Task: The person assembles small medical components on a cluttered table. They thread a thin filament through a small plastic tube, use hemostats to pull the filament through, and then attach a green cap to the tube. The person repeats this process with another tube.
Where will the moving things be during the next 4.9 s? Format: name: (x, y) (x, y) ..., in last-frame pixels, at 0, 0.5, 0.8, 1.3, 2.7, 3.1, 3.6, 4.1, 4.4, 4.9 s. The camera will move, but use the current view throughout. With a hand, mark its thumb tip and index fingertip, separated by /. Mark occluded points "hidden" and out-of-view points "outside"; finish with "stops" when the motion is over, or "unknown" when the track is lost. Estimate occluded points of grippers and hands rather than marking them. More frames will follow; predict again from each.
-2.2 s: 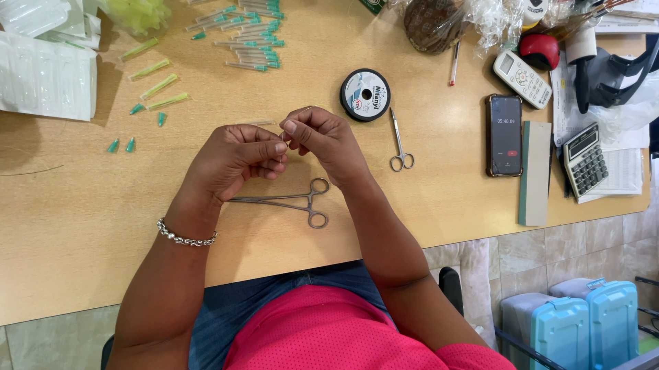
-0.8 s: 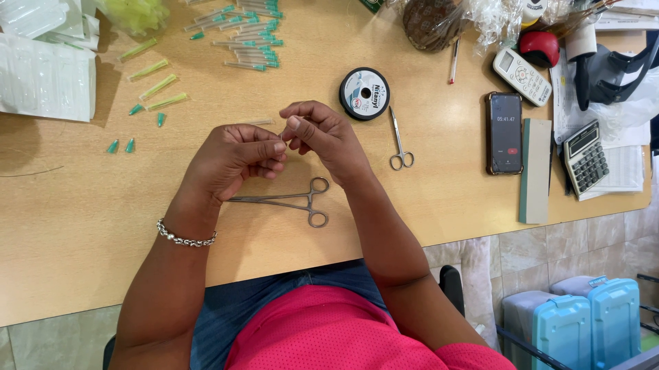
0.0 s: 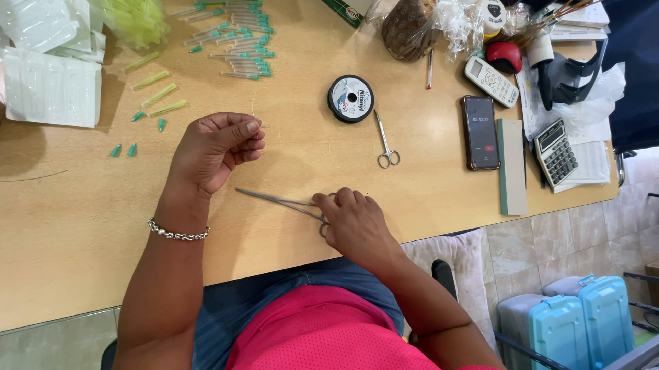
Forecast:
steel hemostat forceps: (288, 203) (308, 223) (281, 143) (276, 137) (271, 133) (271, 131) (270, 144) (276, 135) stops
needle with thin yellow filament: (255, 117) (245, 105) (245, 105) (263, 113) (255, 114) (256, 113) (227, 95) (260, 112) stops
left hand: (255, 124)/(256, 125) (245, 115)/(245, 112) (247, 112)/(245, 111) (264, 117)/(260, 116) (252, 114)/(254, 111) (254, 117)/(252, 112) (227, 101)/(231, 98) (258, 114)/(259, 113) (261, 119)/(263, 119) (258, 122)/(260, 121)
right hand: (337, 225)/(320, 198) (316, 291)/(324, 239) (333, 190)/(277, 201) (338, 167)/(278, 192) (313, 169)/(297, 188) (308, 168)/(296, 190) (320, 183)/(272, 203) (335, 162)/(281, 196) (337, 158)/(284, 194) (333, 158)/(288, 192)

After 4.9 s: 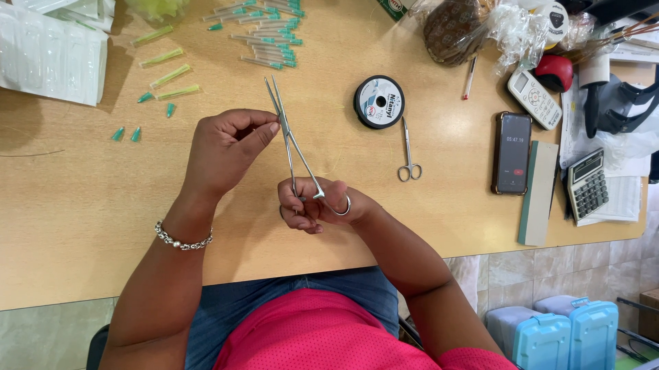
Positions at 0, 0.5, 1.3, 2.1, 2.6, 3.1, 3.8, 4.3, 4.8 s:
steel hemostat forceps: (291, 144) (290, 144) (291, 143) (290, 144) (289, 144) (291, 144) (290, 145) (304, 156) (290, 207)
needle with thin yellow filament: (279, 120) (277, 121) (277, 121) (276, 123) (274, 123) (276, 124) (275, 124) (254, 108) (244, 104)
left hand: (274, 127)/(277, 126) (270, 126)/(276, 125) (272, 124)/(277, 122) (271, 128)/(275, 121) (272, 129)/(273, 118) (273, 129)/(276, 119) (271, 129)/(273, 118) (249, 112)/(252, 104) (243, 109)/(241, 98)
right hand: (353, 181)/(298, 206) (346, 182)/(301, 205) (345, 178)/(302, 205) (343, 178)/(305, 207) (335, 180)/(309, 207) (347, 183)/(308, 207) (334, 182)/(309, 207) (293, 234)/(294, 216) (325, 241)/(330, 210)

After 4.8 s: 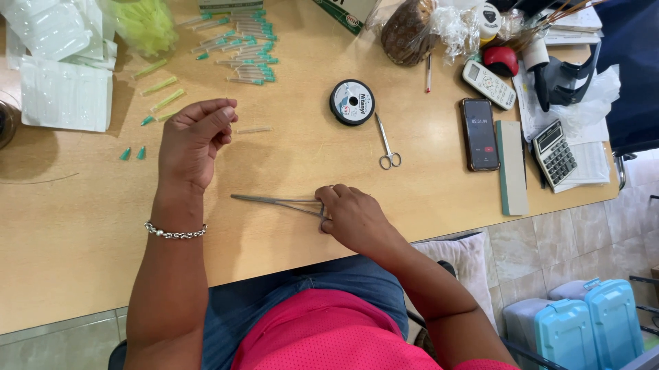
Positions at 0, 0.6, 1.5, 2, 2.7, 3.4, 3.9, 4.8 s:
needle with thin yellow filament: (234, 107) (274, 135) (283, 143) (265, 129) (274, 132) (263, 122) (260, 120) (286, 137)
left hand: (233, 110)/(231, 103) (270, 142)/(270, 136) (278, 157)/(282, 151) (250, 127)/(254, 114) (259, 135)/(264, 116) (263, 132)/(265, 112) (259, 130)/(260, 108) (281, 154)/(288, 140)
right hand: (321, 228)/(322, 199) (276, 123)/(271, 114) (286, 130)/(280, 135) (275, 140)/(273, 137) (282, 135)/(282, 137) (280, 141)/(276, 142) (280, 143)/(273, 141) (294, 123)/(288, 121)

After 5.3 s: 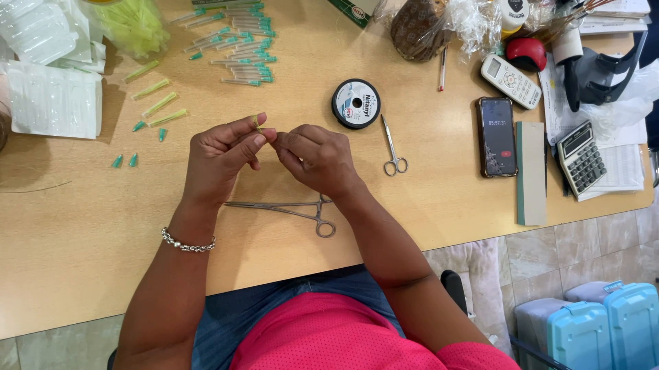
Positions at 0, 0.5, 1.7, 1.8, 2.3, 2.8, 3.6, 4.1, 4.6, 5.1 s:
needle with thin yellow filament: (258, 126) (263, 129) (276, 147) (281, 153) (274, 167) (277, 149) (266, 128) (272, 141) (268, 137) (267, 145)
left hand: (262, 141)/(261, 119) (265, 138)/(265, 118) (279, 160)/(258, 134) (283, 169)/(265, 136) (272, 170)/(265, 140) (274, 151)/(272, 143) (259, 132)/(261, 129) (268, 145)/(267, 142) (262, 141)/(263, 144) (262, 148)/(260, 150)
right hand: (279, 140)/(276, 141) (281, 140)/(279, 139) (294, 150)/(277, 107) (289, 163)/(269, 116) (274, 162)/(273, 161) (282, 145)/(282, 146) (270, 152)/(285, 108) (274, 146)/(276, 146) (266, 149)/(273, 146) (267, 147)/(269, 147)

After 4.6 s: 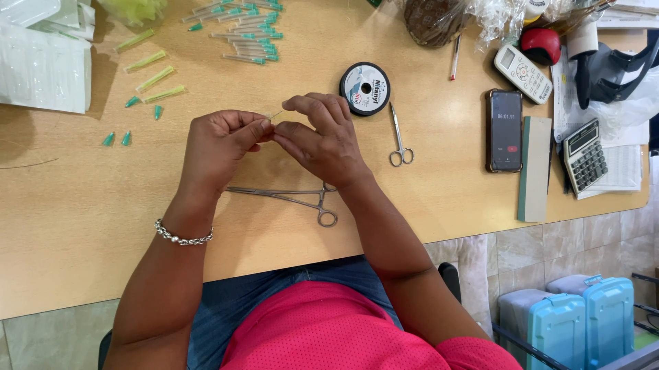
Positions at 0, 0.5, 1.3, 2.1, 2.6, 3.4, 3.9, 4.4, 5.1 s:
needle with thin yellow filament: (275, 119) (273, 128) (273, 136) (268, 138) (270, 144) (304, 109) (305, 98) (299, 106) (298, 110)
clear plastic needle tube: (257, 118) (257, 118) (257, 118) (257, 118) (257, 118) (261, 116) (289, 104) (287, 109) (290, 110)
left hand: (267, 124)/(268, 126) (267, 131)/(265, 133) (269, 135)/(272, 140) (268, 145)/(267, 141) (267, 144)/(266, 142) (260, 119)/(256, 104) (279, 106)/(292, 101) (282, 111)/(292, 109) (283, 114)/(293, 108)
right hand: (273, 133)/(279, 129) (274, 131)/(276, 131) (275, 143)/(262, 118) (276, 140)/(269, 132) (273, 145)/(271, 140) (311, 109)/(310, 107) (314, 96)/(313, 95) (307, 103)/(305, 103) (305, 105)/(302, 102)

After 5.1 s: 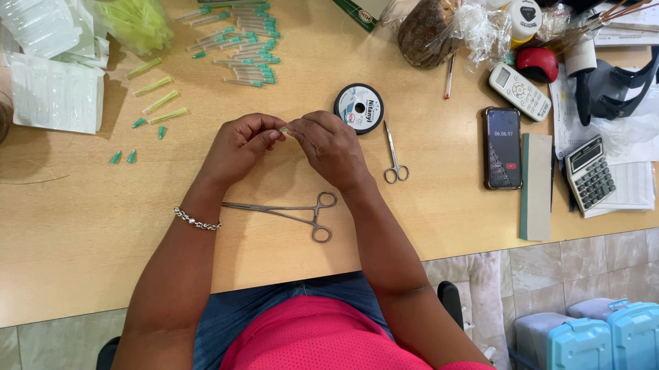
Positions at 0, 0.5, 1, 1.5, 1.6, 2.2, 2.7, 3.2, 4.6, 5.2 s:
clear plastic needle tube: (280, 132) (281, 135) (274, 136) (283, 139) (283, 138) (282, 140) (284, 141) (285, 145) (277, 135) (280, 127)
left hand: (275, 135)/(284, 130) (277, 136)/(286, 133) (287, 147)/(288, 133) (277, 147)/(279, 152) (278, 147)/(281, 150) (279, 149)/(280, 149) (280, 148)/(282, 148) (283, 147)/(287, 145) (273, 141)/(278, 119) (192, 98)/(189, 96)
right hand: (293, 127)/(290, 124) (282, 142)/(279, 117) (291, 130)/(288, 123) (281, 150)/(279, 129) (282, 150)/(281, 131) (280, 149)/(281, 135) (279, 146)/(281, 134) (285, 142)/(286, 140) (288, 131)/(284, 132) (286, 126)/(281, 125)

